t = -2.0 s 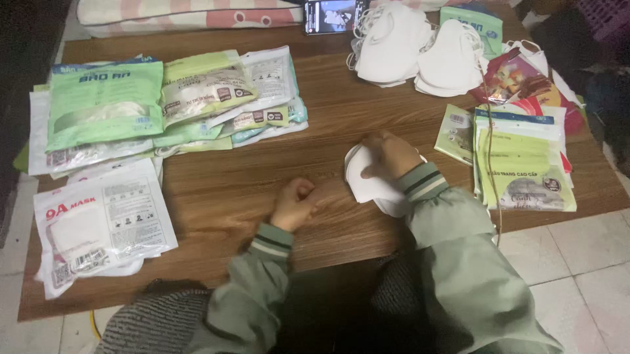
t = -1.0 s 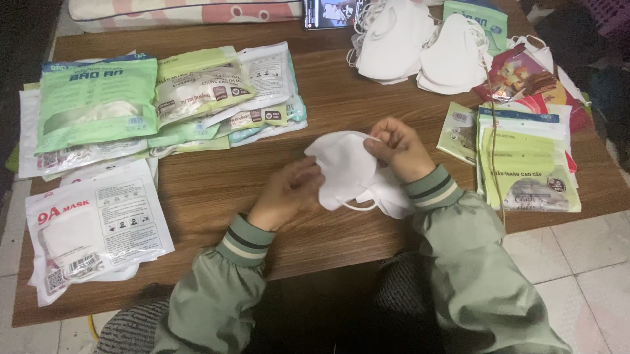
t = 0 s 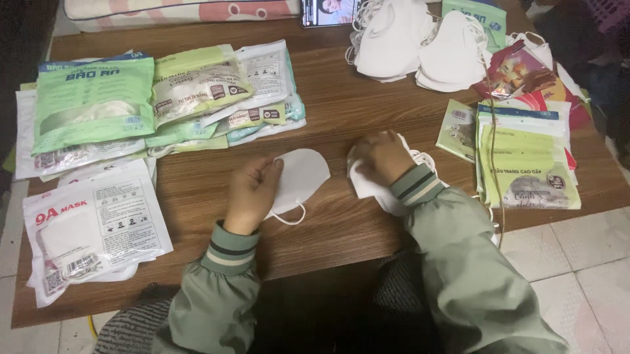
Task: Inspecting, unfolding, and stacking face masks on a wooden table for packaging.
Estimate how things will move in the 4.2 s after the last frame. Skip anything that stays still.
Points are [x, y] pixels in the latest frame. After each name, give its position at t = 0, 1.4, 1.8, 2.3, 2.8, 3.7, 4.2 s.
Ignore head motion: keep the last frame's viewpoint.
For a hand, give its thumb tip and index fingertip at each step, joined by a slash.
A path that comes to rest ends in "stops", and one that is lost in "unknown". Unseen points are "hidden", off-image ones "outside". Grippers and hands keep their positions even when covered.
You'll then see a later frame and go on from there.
bunch of white face masks: [295, 179] [316, 195] [314, 196] [315, 191] [319, 188] [313, 182] [312, 182]
white face mask: [374, 177] [320, 195] hidden hidden hidden hidden hidden
white face mask: hidden [406, 159] [406, 159] [406, 159] [406, 159] [396, 167] [396, 166]
left hand: [277, 159]/[286, 158] [300, 168]/[308, 163] [301, 170]/[308, 166] [298, 167]/[307, 163] [310, 175]/[313, 168] [297, 172]/[302, 169] [292, 172]/[298, 168]
right hand: [354, 172]/[352, 159] [336, 160]/[337, 155] [331, 173]/[334, 165] [331, 168]/[335, 161] [329, 168]/[333, 163] [382, 153]/[392, 132] [385, 144]/[390, 134]

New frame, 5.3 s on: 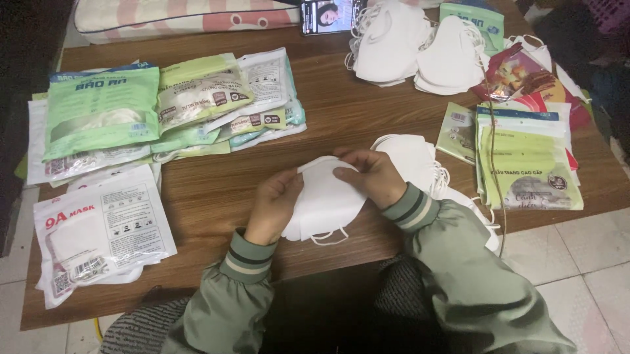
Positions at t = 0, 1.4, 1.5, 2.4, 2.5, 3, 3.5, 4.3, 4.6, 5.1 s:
white face mask: [406, 161] [406, 161] [406, 161] [406, 161] [406, 161] [396, 171] [337, 203] [327, 202] [326, 203] hidden
left hand: [300, 175]/[307, 170] [304, 183]/[309, 184] [303, 181]/[308, 184] [293, 179]/[300, 178] [293, 178]/[300, 178] [291, 179]/[298, 177] [304, 179]/[307, 176] [302, 179]/[315, 175] [304, 180]/[317, 177] [312, 184]/[318, 185]
right hand: [335, 171]/[336, 164] [332, 173]/[334, 166] [333, 176]/[336, 168] [388, 157]/[398, 136] [386, 155]/[398, 136] [392, 148]/[391, 138] [344, 181]/[345, 173] [334, 177]/[339, 170] stops

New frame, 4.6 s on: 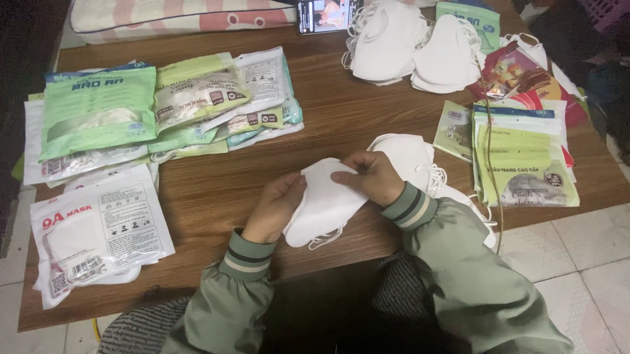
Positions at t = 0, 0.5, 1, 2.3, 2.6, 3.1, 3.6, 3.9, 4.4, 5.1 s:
bunch of white face masks: [322, 201] [323, 200] [312, 189] [305, 185] [301, 165] [323, 189] [312, 201] [307, 205] [315, 181] [328, 205]
white face mask: [404, 158] [404, 158] [404, 158] [379, 153] [369, 159] [325, 195] hidden hidden hidden hidden
white face mask: hidden hidden hidden hidden hidden [381, 147] [381, 147] [381, 147] [381, 149] [329, 202]
left hand: [302, 179]/[316, 176] [310, 184]/[316, 185] [292, 175]/[299, 177] [287, 173]/[293, 175] [291, 174]/[295, 169] [312, 177]/[291, 152] [294, 178]/[298, 178] [287, 182]/[293, 180] [300, 158]/[301, 157] [306, 178]/[314, 171]
right hand: [333, 177]/[337, 173] [335, 178]/[340, 172] [366, 167]/[392, 127] [395, 148]/[410, 125] [377, 128]/[382, 116] [339, 175]/[328, 164] [341, 171]/[337, 159] [369, 148]/[377, 110] [377, 136]/[376, 129] [334, 191]/[340, 183]

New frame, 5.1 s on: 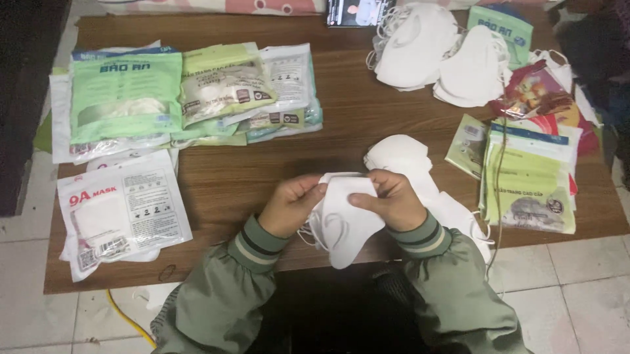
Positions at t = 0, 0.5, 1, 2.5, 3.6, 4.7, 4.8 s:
bunch of white face masks: [345, 214] [338, 208] [329, 214] [317, 195] [323, 203] [330, 217] [331, 217]
white face mask: [349, 218] [340, 209] hidden hidden hidden hidden hidden
white face mask: [400, 160] [400, 160] [400, 160] [384, 160] [325, 207] hidden hidden
left hand: [327, 187]/[335, 180] [333, 189]/[338, 179] [329, 189]/[331, 175] [305, 170]/[307, 165] [316, 181]/[320, 175] [320, 189]/[329, 188] [324, 191]/[329, 186]
right hand: [351, 201]/[358, 194] [336, 196]/[348, 188] [335, 196]/[333, 176] [372, 159]/[382, 127] [329, 190]/[330, 184] [333, 195]/[337, 189] [331, 194]/[337, 187]

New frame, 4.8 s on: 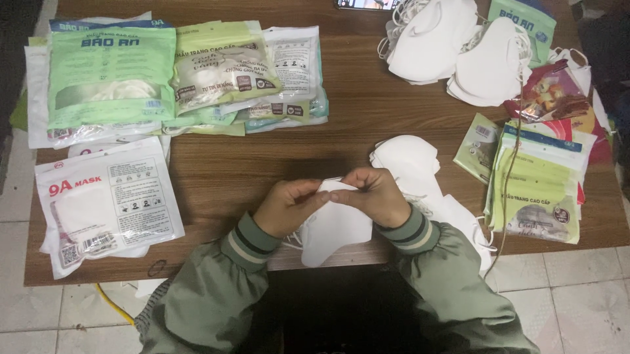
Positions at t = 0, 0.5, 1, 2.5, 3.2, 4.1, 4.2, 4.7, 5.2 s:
bunch of white face masks: [334, 220] [310, 193] [312, 193] [312, 191] [312, 191] [313, 193] [313, 192] [313, 191] [328, 210]
white face mask: [407, 160] [407, 160] [393, 162] [393, 186] [391, 187] [392, 187] [392, 187] [358, 225] [325, 219]
left hand: [329, 195]/[334, 188] [300, 167]/[302, 161] [301, 167]/[304, 160] [303, 169]/[305, 164] [303, 170]/[306, 165] [304, 171]/[305, 164] [304, 170]/[306, 163] [306, 171]/[308, 165] [315, 180]/[320, 173]
right hand: [335, 195]/[341, 188] [381, 166]/[384, 130] [392, 157]/[401, 136] [407, 167]/[416, 150] [410, 164]/[414, 157] [407, 166]/[407, 155] [405, 164]/[408, 157] [365, 189]/[364, 180] [336, 188]/[341, 185]

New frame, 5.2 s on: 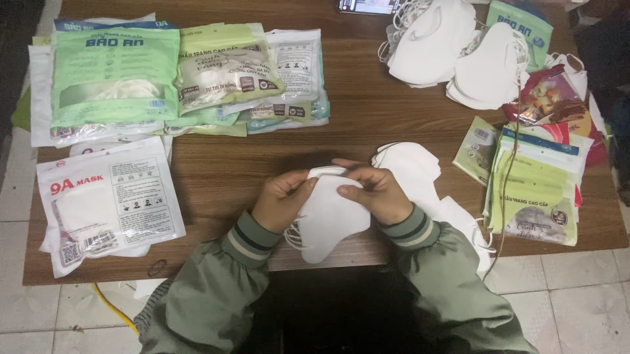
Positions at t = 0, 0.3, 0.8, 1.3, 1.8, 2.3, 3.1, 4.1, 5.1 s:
bunch of white face masks: [330, 211] [331, 213] [333, 215] [322, 198] [321, 199] [318, 196] [336, 223] [320, 202] [320, 202]
white face mask: [408, 169] [408, 169] [408, 169] [394, 186] [394, 187] [368, 217] [339, 225] hidden hidden
white face mask: hidden hidden hidden hidden hidden [410, 164] [410, 164] [393, 174] [325, 201]
left hand: [317, 181]/[321, 175] [319, 184]/[326, 177] [326, 189]/[328, 181] [310, 174]/[312, 165] [312, 173]/[313, 166] [307, 173]/[308, 166] [326, 197]/[331, 188] [317, 182]/[319, 172] [313, 179]/[315, 169]
right hand: [338, 189]/[342, 186] [336, 189]/[340, 183] [334, 191]/[338, 183] [392, 165]/[402, 146] [390, 166]/[406, 155] [367, 191]/[368, 185] [335, 202]/[338, 195] [385, 158]/[394, 149] [401, 164]/[416, 140]

